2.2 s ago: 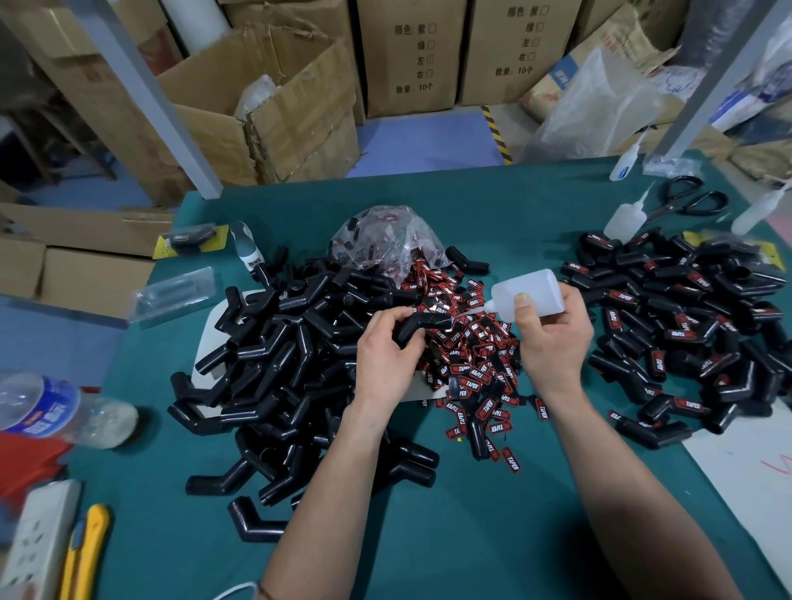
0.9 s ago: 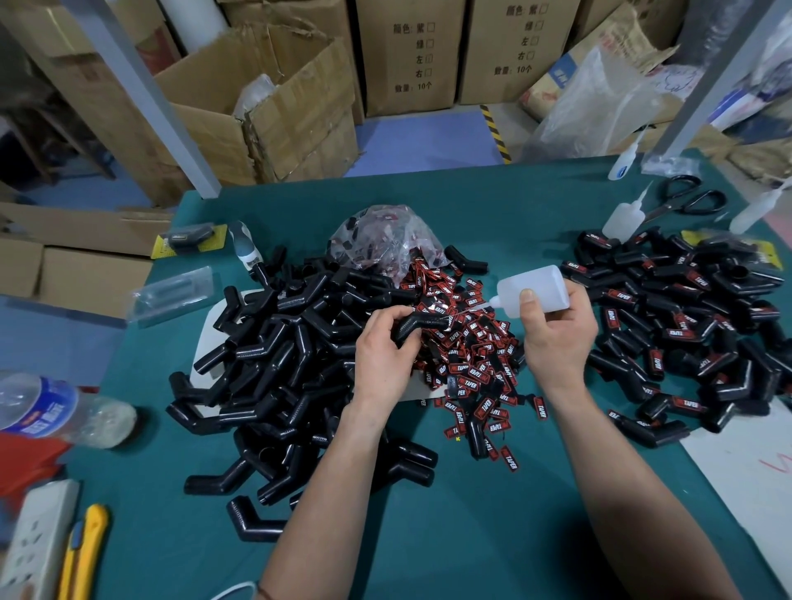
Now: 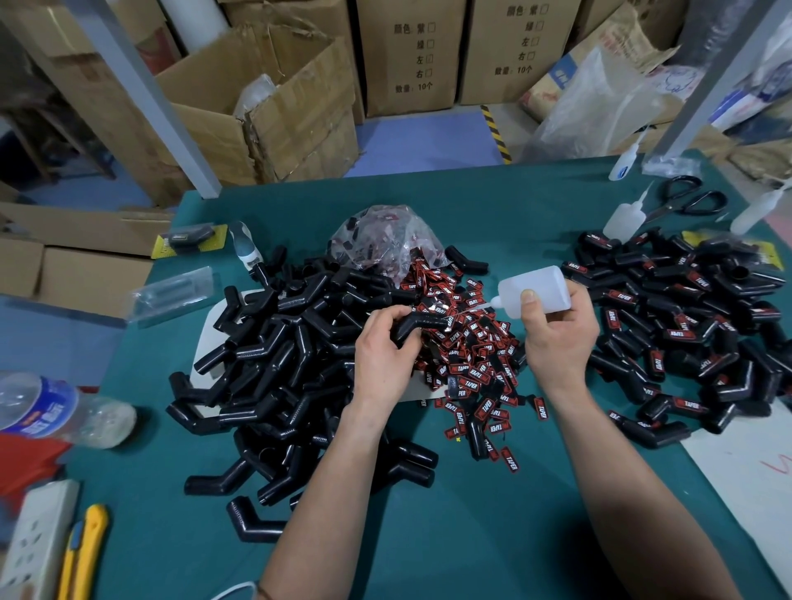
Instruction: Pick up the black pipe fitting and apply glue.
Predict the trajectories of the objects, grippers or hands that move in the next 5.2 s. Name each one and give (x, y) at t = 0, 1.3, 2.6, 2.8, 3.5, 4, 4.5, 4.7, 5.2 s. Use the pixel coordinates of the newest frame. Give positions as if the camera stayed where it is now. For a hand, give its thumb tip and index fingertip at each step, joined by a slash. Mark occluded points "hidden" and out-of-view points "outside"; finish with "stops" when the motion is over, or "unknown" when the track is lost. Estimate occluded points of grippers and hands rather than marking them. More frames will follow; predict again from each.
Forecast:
black elbow pipe fitting: (417, 319) (416, 318) (417, 321) (417, 320) (420, 318) (419, 312) (419, 313) (418, 314) (406, 305)
white squeeze glue bottle: (532, 291) (530, 293) (527, 295) (527, 294) (537, 295) (523, 289) (519, 300) (518, 300) (507, 301)
left hand: (414, 331)/(411, 312) (415, 332)/(411, 312) (414, 333)/(414, 312) (416, 332)/(414, 312) (418, 329)/(415, 310) (419, 327)/(411, 306) (420, 327)/(412, 303) (418, 327)/(412, 302) (408, 317)/(399, 298)
right hand: (532, 289)/(547, 285) (530, 291)/(543, 288) (526, 292)/(538, 289) (526, 292)/(539, 288) (540, 291)/(553, 287) (516, 288)/(537, 268) (519, 309)/(526, 293) (517, 309)/(525, 295) (495, 307)/(498, 285)

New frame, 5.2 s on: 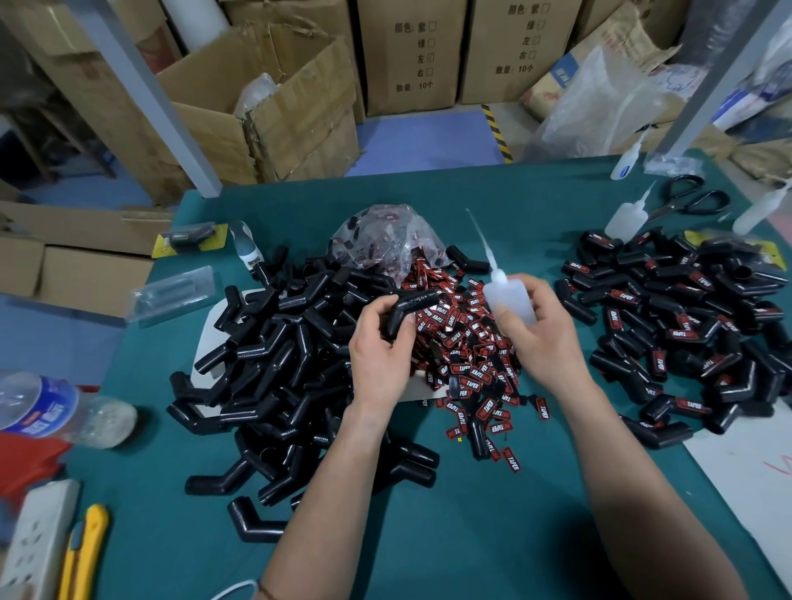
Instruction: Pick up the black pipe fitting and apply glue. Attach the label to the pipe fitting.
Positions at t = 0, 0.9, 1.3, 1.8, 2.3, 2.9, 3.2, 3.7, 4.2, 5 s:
white squeeze glue bottle: (509, 301) (538, 324) (535, 324) (532, 325) (529, 324) (524, 290) (524, 303) stops
right hand: (497, 307)/(500, 284) (532, 317)/(552, 311) (525, 316)/(546, 308) (525, 315)/(547, 308) (523, 311)/(539, 309) (513, 296)/(529, 275) (516, 313)/(534, 305) (455, 339)/(467, 328) (451, 347)/(460, 327) (453, 361)/(453, 355)

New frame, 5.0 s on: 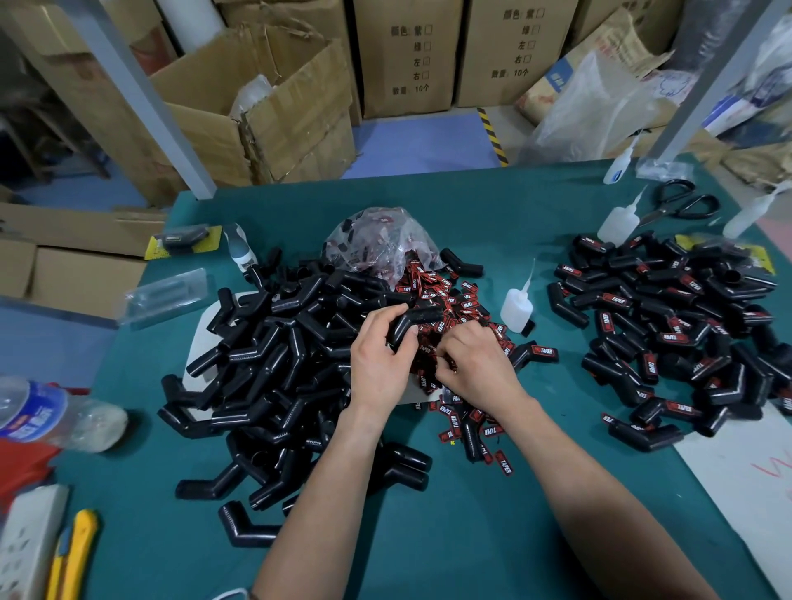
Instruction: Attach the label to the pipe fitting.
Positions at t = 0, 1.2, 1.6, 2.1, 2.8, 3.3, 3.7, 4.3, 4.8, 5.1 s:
right hand: (446, 364)/(446, 358) (440, 310)/(439, 301) (439, 308)/(437, 302) (436, 310)/(433, 303) (430, 312)/(429, 303) (427, 313)/(426, 300) (422, 316)/(425, 297) stops

